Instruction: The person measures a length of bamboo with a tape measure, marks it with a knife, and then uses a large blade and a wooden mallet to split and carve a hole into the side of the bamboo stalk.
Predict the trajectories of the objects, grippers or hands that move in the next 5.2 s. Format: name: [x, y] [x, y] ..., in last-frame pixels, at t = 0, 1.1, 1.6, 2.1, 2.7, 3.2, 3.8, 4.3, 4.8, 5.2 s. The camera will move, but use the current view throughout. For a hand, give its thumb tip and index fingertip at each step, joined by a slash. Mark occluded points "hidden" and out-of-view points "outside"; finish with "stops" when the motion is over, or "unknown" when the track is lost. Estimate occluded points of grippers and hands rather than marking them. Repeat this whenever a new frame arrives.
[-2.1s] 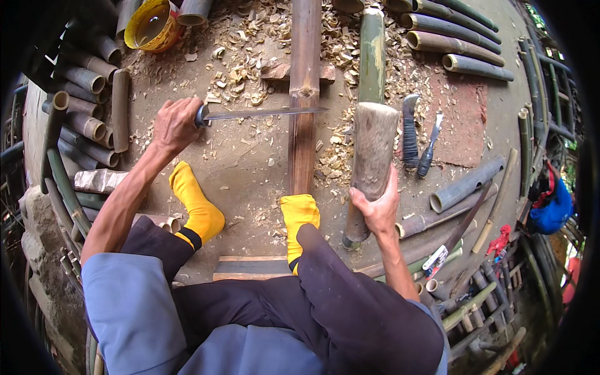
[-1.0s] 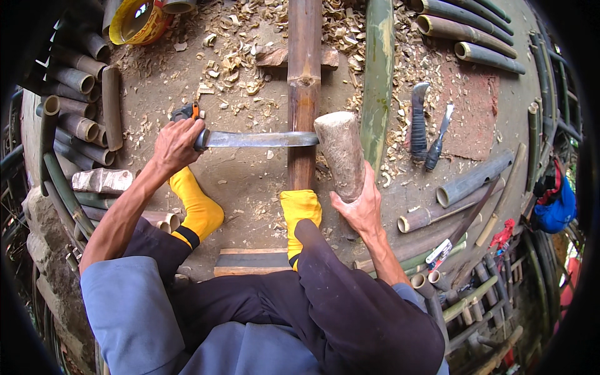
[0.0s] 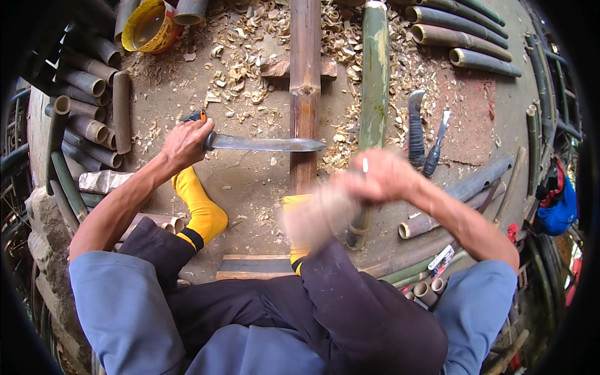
long machete blade: [255, 143] [256, 132] [269, 166] [249, 103] [250, 106] [256, 103] [254, 109] [252, 115] [251, 125] [269, 158]
wooden mallet: [326, 208] [303, 159] [373, 122] [351, 144] [350, 146] [329, 110] [350, 38] [347, 51] [382, 113] [387, 155]
left hand: [201, 142]/[207, 129] [204, 130]/[207, 121] [225, 196]/[221, 177] [200, 116]/[196, 106] [202, 117]/[198, 107] [207, 115]/[205, 107] [203, 122]/[201, 112] [202, 122]/[201, 118] [205, 141]/[204, 133] [220, 150]/[222, 144]
right hand: [361, 186]/[335, 174] [333, 185]/[322, 151] [368, 166]/[394, 121] [342, 167]/[371, 119] [342, 169]/[371, 122] [332, 129]/[341, 74] [341, 69]/outside [336, 94]/[369, 23] [367, 136]/[398, 103] [371, 178]/[394, 154]

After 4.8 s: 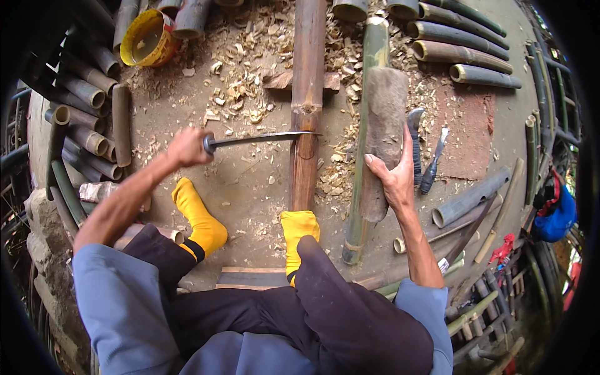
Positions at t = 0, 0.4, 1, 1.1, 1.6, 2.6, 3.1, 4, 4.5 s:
long machete blade: [253, 140] [270, 176] [258, 157] [260, 154] [258, 151] [209, 118] [261, 122] [252, 124] [262, 167]
wooden mallet: [384, 136] [388, 179] [359, 181] [330, 217] [312, 181] [413, 134] [374, 136] [305, 123] [375, 143]
left hand: [207, 155]/[206, 147] [222, 166]/[223, 160] [212, 152]/[210, 144] [213, 148]/[213, 140] [208, 147]/[210, 133] [211, 130]/[210, 123] [210, 133]/[209, 125] [211, 134]/[207, 126] [213, 151]/[213, 143]
right hand: [368, 160]/[401, 124] [370, 200]/[395, 175] [350, 218]/[377, 180] [355, 231]/[364, 201] [348, 198]/[334, 166] [397, 165]/[428, 133] [366, 175]/[399, 116] [332, 155]/[336, 97] [369, 179]/[397, 129]

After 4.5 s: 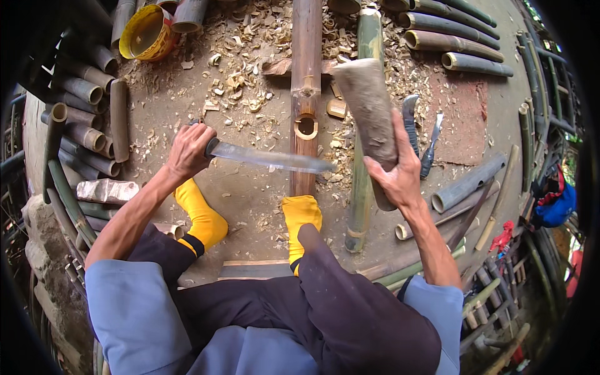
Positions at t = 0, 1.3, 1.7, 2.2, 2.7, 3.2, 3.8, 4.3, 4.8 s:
long machete blade: [261, 157] [461, 170] [464, 142] [454, 133] stops
wooden mallet: [372, 125] [346, 208] stops
curved carving knife with black wrapped handle: [411, 127] [411, 127] [411, 127] [411, 127] [411, 127] [411, 127] [411, 127] [407, 125] [189, 12]
left hand: [211, 144]/[210, 137] [410, 217]/[411, 175] [303, 130]/[286, 127] [272, 149]/[263, 144] [263, 155]/[258, 145] unknown
right hand: [368, 162]/[392, 112] [365, 214]/[382, 198] [437, 165]/[444, 170] [336, 119]/[333, 106] unknown

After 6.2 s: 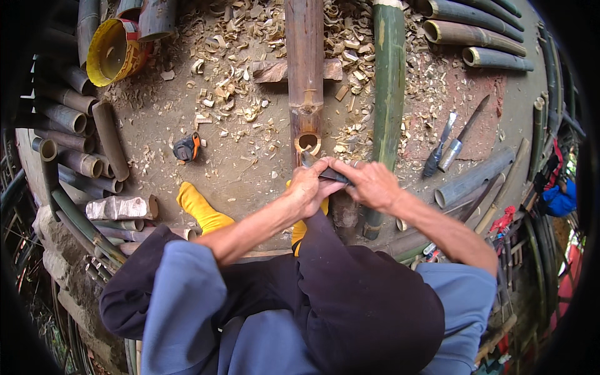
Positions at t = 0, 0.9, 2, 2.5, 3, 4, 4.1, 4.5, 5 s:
curved carving knife with black wrapped handle: [330, 173] [356, 139] [341, 159] [357, 157] [280, 176] [258, 149] [252, 170] [263, 190] [252, 165]
left hand: [325, 159]/[336, 162] [325, 144]/[343, 139] [339, 144]/[347, 152] [356, 205]/[353, 175] [272, 202]/[263, 192] [222, 146]/[227, 137] [218, 161]/[222, 153] [251, 200]/[249, 187] [234, 180]/[231, 168]
right hand: [349, 187]/[331, 161] [351, 146]/[345, 140] [347, 166]/[348, 151] [349, 172]/[351, 145] [272, 192]/[263, 186] [247, 167]/[245, 140] [248, 176]/[242, 150] [268, 196]/[258, 181] [255, 175]/[242, 161]

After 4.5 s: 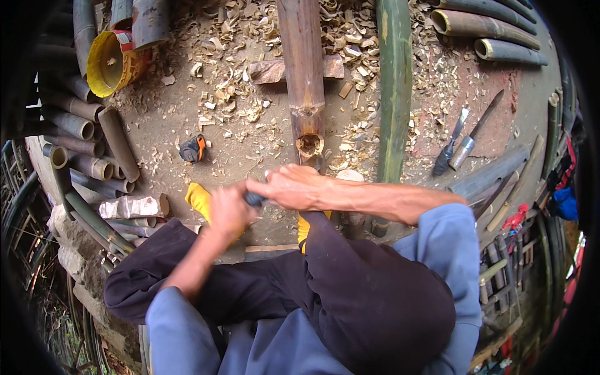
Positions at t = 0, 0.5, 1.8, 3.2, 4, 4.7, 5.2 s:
curved carving knife with black wrapped handle: [270, 190] [259, 166] [290, 200] [294, 195] [274, 120] [339, 199] [355, 145]
left hand: [259, 200]/[256, 187] [241, 181]/[238, 169] [287, 216]/[278, 199] [291, 213]/[281, 201] [240, 115]/[240, 108] [343, 182]/[337, 175] [340, 137]/[349, 133]
right hand: [275, 197]/[264, 182] [261, 176]/[248, 163] [288, 200]/[283, 196] [290, 200]/[284, 196] [272, 128]/[272, 114] [339, 210]/[344, 183] [380, 150]/[370, 130]

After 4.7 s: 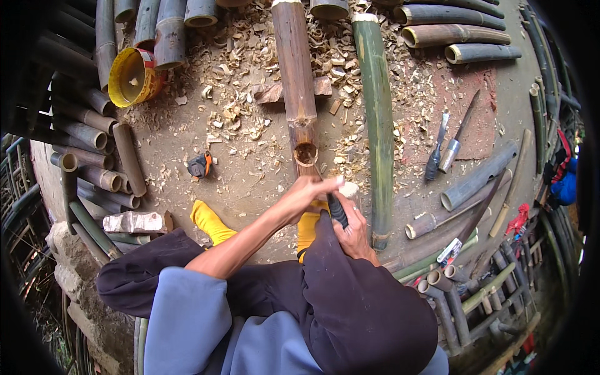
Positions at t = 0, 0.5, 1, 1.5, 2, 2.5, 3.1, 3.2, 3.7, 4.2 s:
curved carving knife with black wrapped handle: [336, 206] [346, 153] [349, 172] [350, 147] [326, 190] [324, 197] [334, 141] [329, 138] [329, 137] [369, 176]
left hand: [337, 186]/[332, 185] [332, 147]/[340, 143] [339, 158]/[349, 168] [337, 146]/[346, 141] [326, 174]/[329, 183] [320, 178]/[324, 191] [317, 141]/[332, 135] [319, 139]/[331, 134] [317, 146]/[332, 143] [323, 178]/[310, 165]
right hand: [337, 217]/[339, 190] [369, 156]/[357, 138] [364, 191]/[371, 179] [378, 138]/[368, 130] [338, 210]/[339, 196] [328, 215]/[334, 201] [349, 134]/[345, 126] [344, 129]/[340, 122] [347, 138]/[349, 135] [359, 191]/[368, 180]

